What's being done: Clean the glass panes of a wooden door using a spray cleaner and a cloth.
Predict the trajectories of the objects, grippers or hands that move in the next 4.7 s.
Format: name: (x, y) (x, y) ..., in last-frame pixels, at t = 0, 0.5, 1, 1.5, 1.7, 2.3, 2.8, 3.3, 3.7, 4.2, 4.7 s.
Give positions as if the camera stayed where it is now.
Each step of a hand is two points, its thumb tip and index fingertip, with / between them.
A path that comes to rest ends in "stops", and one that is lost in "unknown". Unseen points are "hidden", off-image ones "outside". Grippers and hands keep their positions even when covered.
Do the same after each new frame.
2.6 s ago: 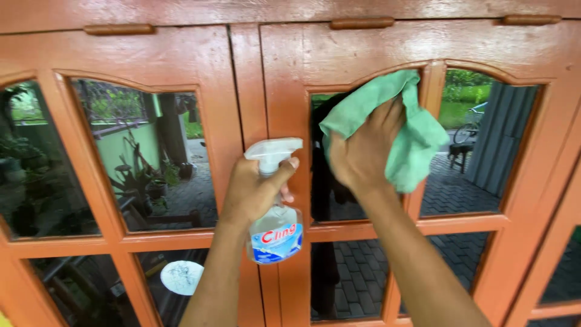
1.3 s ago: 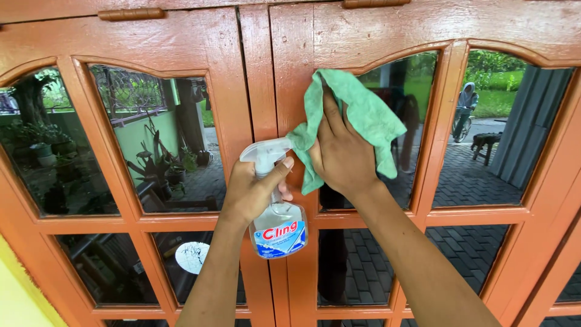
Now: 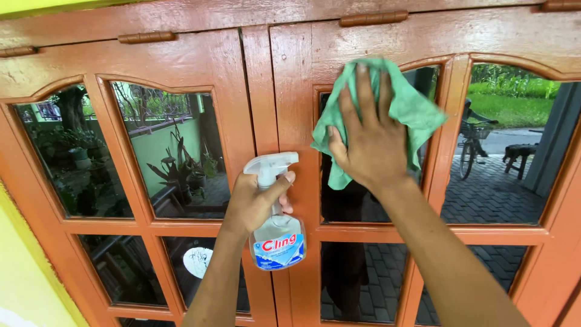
green cleaning cloth: (374, 118) (352, 226) (407, 115) (395, 146) (392, 182) (418, 195) (404, 128) (347, 143) (315, 141) (352, 176) (360, 164)
left hand: (291, 174)/(294, 172) (293, 177)/(296, 168) (300, 176)/(291, 202) (299, 177)/(291, 200) (299, 179)/(291, 203) (299, 180)/(293, 198) (296, 180)/(290, 199) (296, 187)/(291, 212) (291, 192)/(291, 202) (298, 179)/(290, 199) (300, 182)/(293, 206)
right hand: (332, 125)/(344, 101) (322, 241)/(325, 213) (358, 135)/(381, 91) (354, 154)/(378, 113) (357, 197)/(375, 159) (401, 201)/(407, 167) (362, 126)/(394, 86) (308, 135)/(336, 97) (289, 143)/(307, 105) (328, 180)/(335, 147) (334, 182)/(331, 142)

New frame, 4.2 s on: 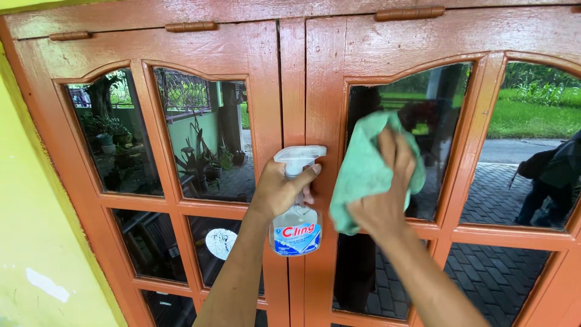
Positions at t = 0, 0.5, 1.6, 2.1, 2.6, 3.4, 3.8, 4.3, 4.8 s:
green cleaning cloth: (376, 170) (383, 161) (383, 172) (394, 196) (433, 102) (413, 243) (459, 72) (448, 82) (417, 153)
left hand: (323, 169)/(314, 188) (324, 173)/(316, 195) (319, 173)/(322, 163) (318, 172)/(319, 161) (318, 175)/(324, 162) (322, 175)/(323, 171) (321, 177)/(323, 171) (318, 181)/(323, 167) (326, 178)/(317, 205)
right hand: (352, 173)/(361, 141) (355, 177)/(355, 138) (362, 182)/(356, 165) (387, 210)/(390, 196) (387, 109)/(423, 61) (391, 239)/(404, 211) (421, 75)/(441, 67) (412, 95)/(450, 37) (391, 155)/(402, 114)

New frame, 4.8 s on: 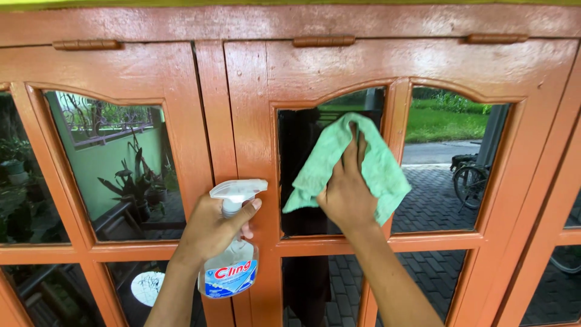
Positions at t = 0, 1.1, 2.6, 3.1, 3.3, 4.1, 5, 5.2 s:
clear Cling spray bottle: (229, 252) (220, 211) (225, 213) (230, 211) (225, 214) (224, 215) (209, 218) (205, 216)
green cleaning cloth: (349, 168) (350, 246) (294, 167) (304, 256) (320, 170) (316, 251) (339, 134) (336, 170)
left hand: (262, 202)/(255, 231) (244, 151)/(245, 159) (251, 150)/(247, 181) (246, 150)/(244, 164) (250, 156)/(246, 186) (250, 156)/(246, 188) (240, 159)/(236, 187) (242, 160)/(234, 189)
right hand: (327, 171)/(331, 133) (330, 250)/(345, 220) (270, 159)/(275, 144) (292, 264)/(294, 244) (297, 186)/(301, 159) (292, 273)/(301, 241) (305, 133)/(336, 91) (309, 166)/(332, 132)

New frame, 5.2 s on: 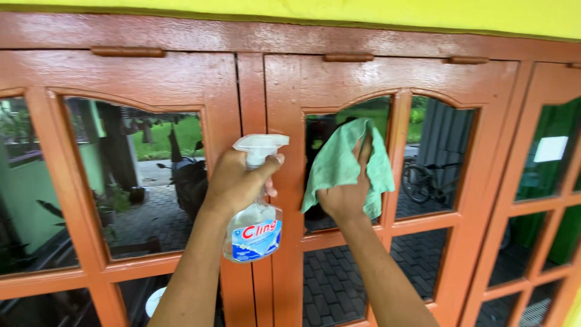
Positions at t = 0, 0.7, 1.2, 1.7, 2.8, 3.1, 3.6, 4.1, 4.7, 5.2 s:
clear Cling spray bottle: (254, 213) (262, 213) (273, 216) (280, 214) (269, 211) (271, 211) (267, 215) stops
green cleaning cloth: (350, 166) (368, 225) (375, 112) (373, 171) (400, 158) (354, 137) (320, 173) (330, 250) (332, 147) (338, 243)
left hand: (286, 158)/(280, 185) (290, 159)/(288, 167) (295, 160)/(289, 191) (299, 156)/(295, 188) (287, 152)/(283, 178) (287, 154)/(285, 179) (281, 155)/(279, 180) (279, 154)/(275, 173) (282, 157)/(276, 179) (283, 159)/(280, 187)
right hand: (325, 165)/(346, 134) (353, 234)/(375, 185) (350, 125)/(383, 75) (342, 174)/(373, 136) (377, 165)/(404, 122) (325, 142)/(348, 100) (291, 182)/(294, 139) (306, 262)/(311, 216) (314, 162)/(315, 135) (324, 255)/(312, 227)

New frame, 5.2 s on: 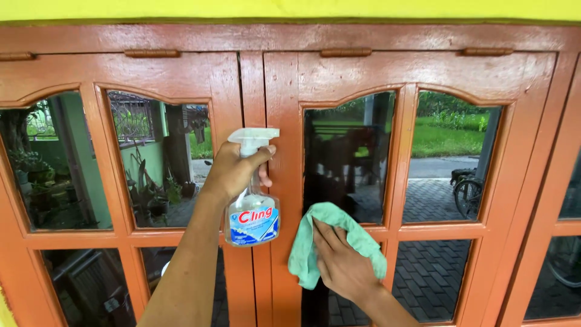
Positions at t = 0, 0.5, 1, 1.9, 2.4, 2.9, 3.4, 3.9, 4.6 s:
clear Cling spray bottle: (251, 200) (250, 203) (253, 215) (261, 203) (260, 203) (261, 202) (258, 202) (253, 204) (251, 205)
green cleaning cloth: (334, 243) (388, 127) (292, 163) (342, 149) (345, 244) (378, 108) (367, 164) (364, 233) (364, 137)
left hand: (275, 152)/(270, 177) (274, 156)/(269, 181) (276, 154)/(280, 158) (282, 157)/(277, 181) (279, 154)/(275, 164) (279, 154)/(276, 166) (285, 157)/(279, 180) (284, 160)/(281, 171) (278, 163)/(283, 162)
right hand: (320, 254)/(310, 225) (352, 140)/(373, 103) (274, 155)/(274, 141) (316, 157)/(320, 119) (325, 257)/(324, 221) (349, 124)/(373, 80) (341, 174)/(353, 141) (341, 241)/(357, 207) (340, 134)/(366, 101)

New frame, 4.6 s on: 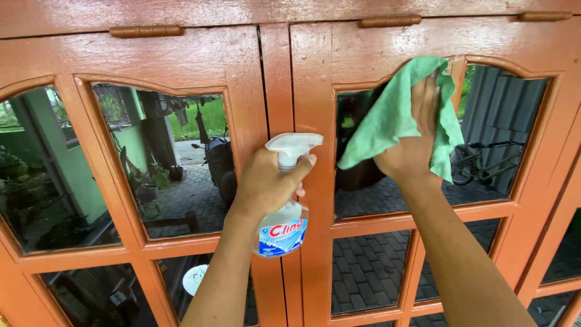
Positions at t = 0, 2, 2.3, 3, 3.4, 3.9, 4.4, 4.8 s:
clear Cling spray bottle: (282, 211) (302, 213) (297, 214) (297, 213) (297, 213) (289, 208) (291, 207) (296, 210)
green cleaning cloth: (406, 118) (398, 159) (382, 126) (361, 177) (363, 145) (373, 228) (396, 98) (381, 183)
left hand: (311, 160)/(312, 155) (330, 152)/(323, 188) (322, 156)/(319, 182) (322, 154)/(318, 187) (319, 154)/(314, 185) (305, 151)/(299, 155) (303, 151)/(302, 155) (311, 150)/(308, 182)
right hand: (373, 116)/(409, 74) (381, 172)/(385, 143) (392, 120)/(362, 133) (339, 184)/(355, 146) (339, 160)/(339, 121) (356, 239)/(351, 218) (355, 117)/(385, 67) (358, 198)/(367, 160)

